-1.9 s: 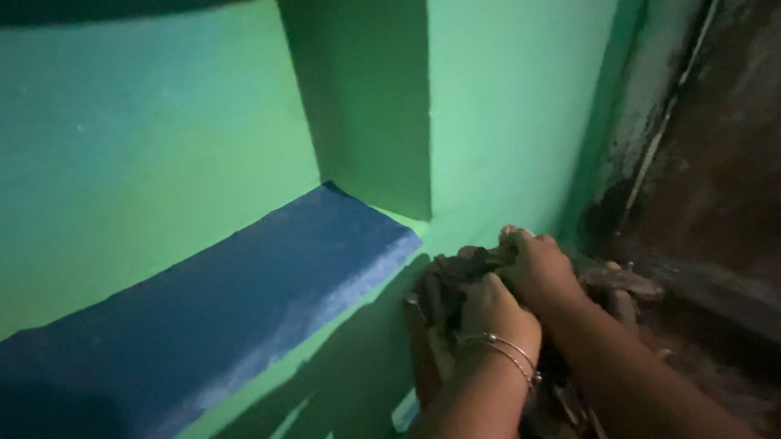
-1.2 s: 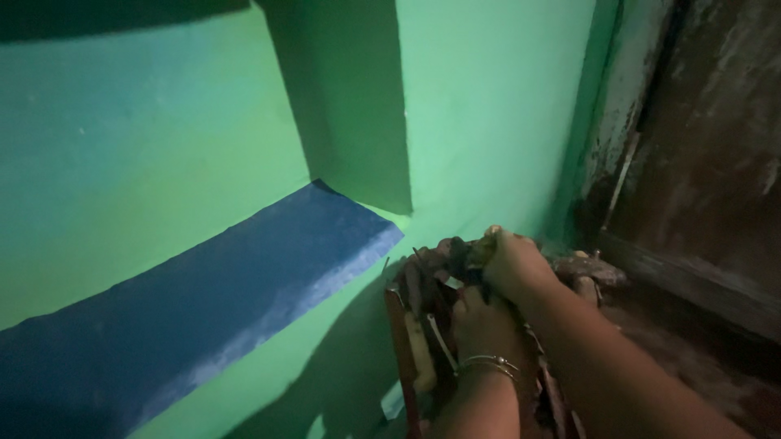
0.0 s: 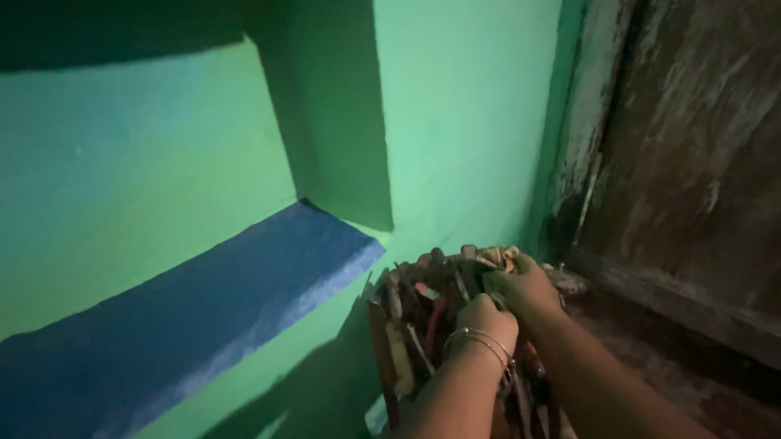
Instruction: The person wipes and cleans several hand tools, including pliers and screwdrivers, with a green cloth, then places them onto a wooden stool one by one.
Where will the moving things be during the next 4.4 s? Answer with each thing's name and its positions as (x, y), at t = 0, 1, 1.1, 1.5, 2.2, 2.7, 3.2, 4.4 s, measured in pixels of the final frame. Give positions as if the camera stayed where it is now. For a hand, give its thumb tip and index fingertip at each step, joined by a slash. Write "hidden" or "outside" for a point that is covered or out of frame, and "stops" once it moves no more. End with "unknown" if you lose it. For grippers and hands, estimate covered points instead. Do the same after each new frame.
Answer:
green cloth rag: (498, 266) (479, 241) (490, 241) (482, 258) (474, 260) (472, 260) (468, 260) (463, 262)
flat metal knife: hidden (474, 227) (482, 229) (470, 249) (466, 265) (463, 264) (462, 262) (456, 263)
left hand: (503, 310)/(495, 310) (466, 258)/(488, 265) (475, 261)/(486, 259) (473, 285)/(473, 274) (464, 290)/(465, 271) stops
right hand: (491, 284)/(509, 263) (484, 234)/(474, 245) (485, 238)/(488, 234) (482, 260)/(480, 250) (472, 268)/(472, 256) (469, 265)/(477, 258) (469, 264)/(479, 258) (461, 268)/(468, 260)

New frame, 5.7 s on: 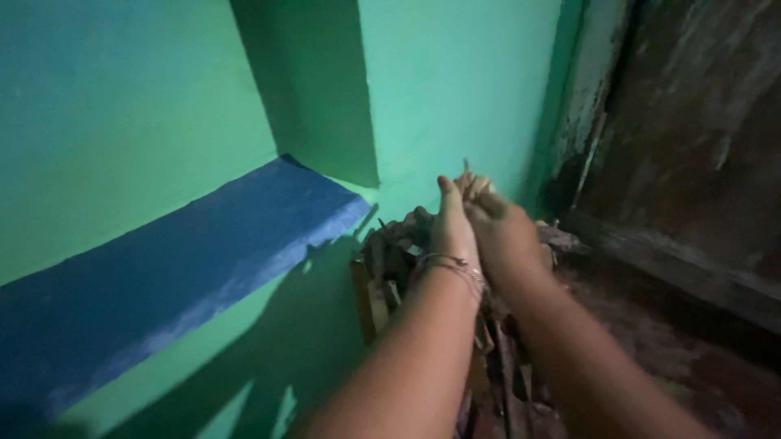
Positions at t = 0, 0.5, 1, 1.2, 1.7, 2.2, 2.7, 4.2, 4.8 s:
green cloth rag: (475, 195) (448, 241) (427, 242) (445, 263) (448, 214) (466, 252) (469, 226) (457, 253) (452, 255)
flat metal knife: (466, 180) (423, 192) (401, 196) (396, 213) (445, 186) (437, 210) hidden (450, 194) (448, 196)
left hand: (447, 181)/(479, 190) (420, 195)/(441, 201) (424, 198)/(432, 207) (413, 217)/(419, 220) (447, 226)/(454, 214) (441, 259)/(443, 247) (448, 248)/(446, 234) (433, 264)/(430, 261) (432, 270)/(428, 267)
right hand: (467, 206)/(473, 196) (439, 228)/(441, 208) (430, 246)/(431, 226) (449, 230)/(439, 219) (433, 201)/(450, 190) (459, 214)/(462, 214) (472, 188)/(461, 185) (449, 215)/(446, 219) (448, 216)/(447, 219)

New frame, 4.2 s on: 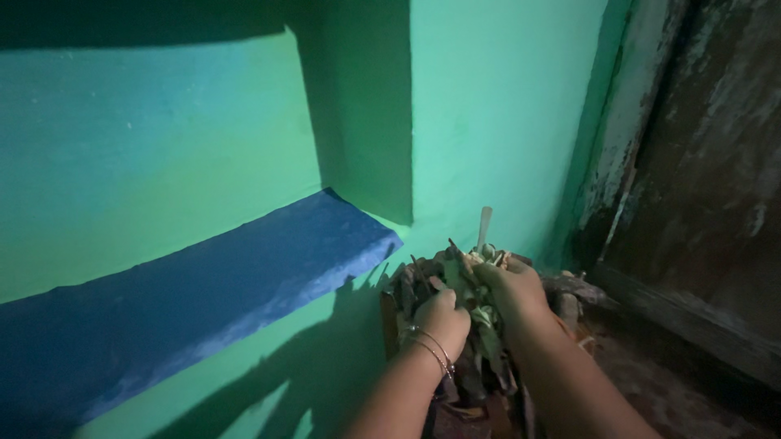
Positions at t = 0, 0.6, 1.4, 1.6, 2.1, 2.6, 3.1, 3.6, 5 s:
green cloth rag: (483, 299) (478, 301) (472, 298) (475, 304) (505, 312) (504, 329) (495, 331) (486, 347) (470, 343)
flat metal knife: (480, 244) (478, 245) (469, 241) (462, 236) (489, 233) (475, 253) (455, 247) (449, 259) (439, 258)
left hand: (460, 307)/(456, 304) (458, 313)/(455, 309) (452, 309)/(451, 298) (455, 297)/(451, 295) (488, 301)/(475, 274) (471, 280)/(478, 287) (458, 251)/(466, 255) (467, 273)/(474, 268) (431, 256)/(447, 258)
right hand: (479, 263)/(475, 266) (477, 264)/(475, 266) (466, 253)/(463, 256) (466, 271)/(469, 271) (501, 269)/(499, 269) (491, 284)/(490, 287) (483, 290)/(482, 287) (469, 303)/(468, 293) (460, 322)/(462, 299)

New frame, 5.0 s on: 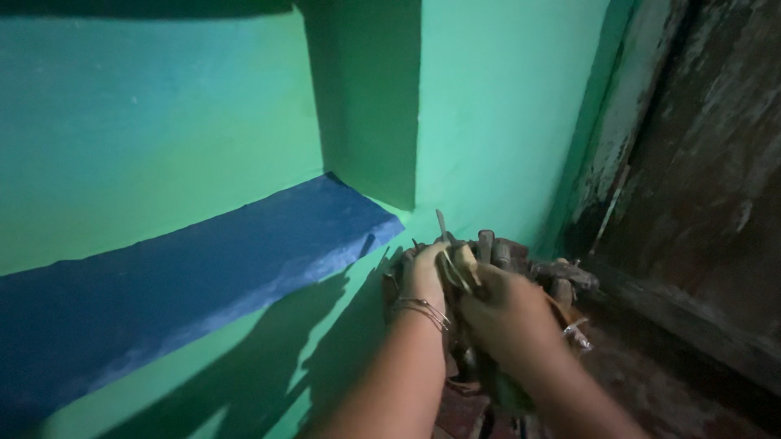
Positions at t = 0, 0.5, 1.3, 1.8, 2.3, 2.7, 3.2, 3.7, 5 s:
green cloth rag: (473, 320) (498, 307) (495, 297) (479, 303) (484, 305) (482, 283) (477, 269) (486, 261) (464, 276)
flat metal knife: (444, 239) (502, 234) (476, 279) hidden hidden hidden hidden (463, 221) (441, 225)
left hand: (435, 238)/(450, 240) (475, 285)/(479, 275) (470, 305)/(466, 305) (460, 294)/(459, 303) (468, 304)/(462, 309) (464, 285)/(454, 288) (448, 264)/(455, 257) (465, 261)/(462, 245) (433, 232)/(455, 249)
right hand: (465, 299)/(466, 278) (495, 254)/(488, 254) (495, 252)/(489, 254) (476, 266)/(478, 264) (487, 266)/(486, 269) (473, 266)/(479, 260) (472, 267)/(472, 254) (473, 265)/(469, 246) (452, 274)/(454, 262)

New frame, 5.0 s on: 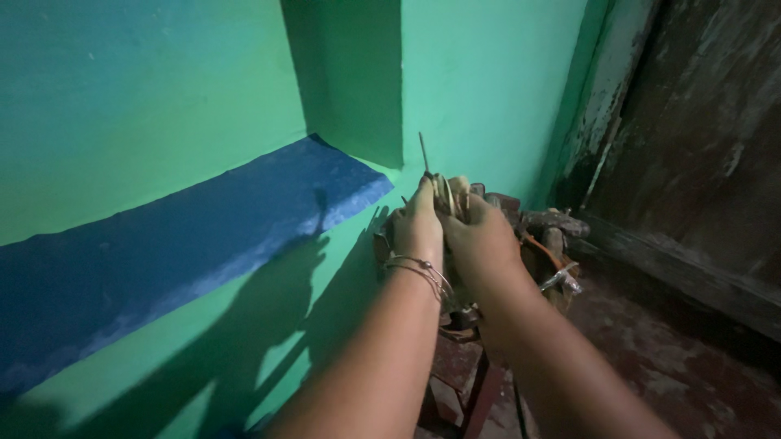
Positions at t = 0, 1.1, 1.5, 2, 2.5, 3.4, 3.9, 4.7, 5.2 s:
green cloth rag: (451, 219) (457, 264) (479, 220) (481, 256) (487, 238) (406, 235) (297, 239) (447, 213) (462, 227)
flat metal knife: (427, 168) (420, 174) (470, 173) (482, 178) (487, 182) (184, 210) (177, 212) (181, 222) (181, 222)
left hand: (420, 177)/(443, 194) (430, 202)/(436, 193) (456, 227)/(454, 201) (455, 232)/(459, 222) (456, 235)/(449, 239) (196, 227)/(191, 219) (193, 240)/(180, 228) (361, 203)/(360, 190) (416, 228)/(419, 216)
right hand: (440, 217)/(442, 206) (442, 234)/(446, 218) (470, 201)/(478, 192) (471, 189)/(470, 193) (490, 178)/(483, 185) (390, 193)/(396, 186) (266, 209)/(287, 194) (453, 212)/(460, 206) (462, 214)/(468, 204)

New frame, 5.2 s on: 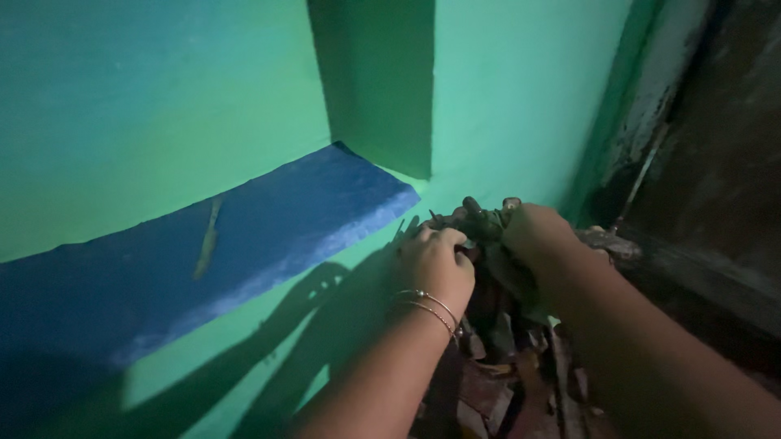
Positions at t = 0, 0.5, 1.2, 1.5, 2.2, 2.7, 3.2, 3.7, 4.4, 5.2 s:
green cloth rag: (508, 254) (521, 267) (532, 233) (524, 238) (528, 258) (521, 262) (514, 246) (514, 251) (514, 256) (514, 261)
long dark metal tool: (483, 224) (483, 224) (508, 202) (504, 215) (498, 237) hidden hidden hidden hidden hidden
left hand: (459, 256)/(462, 242) (465, 264)/(465, 248) (523, 247)/(519, 248) (519, 255)/(506, 254) (518, 280)/(497, 270) (499, 293)/(493, 255) (492, 295)/(492, 244) (488, 295)/(492, 259) (512, 290)/(491, 253) (511, 286)/(480, 234)
right hand: (508, 240)/(515, 227) (510, 242)/(517, 230) (518, 192)/(522, 188) (516, 204)/(520, 196) (515, 214)/(530, 204) (512, 231)/(531, 218) (506, 234)/(527, 218) (501, 237)/(524, 213) (502, 238)/(527, 212) (502, 235)/(528, 206)

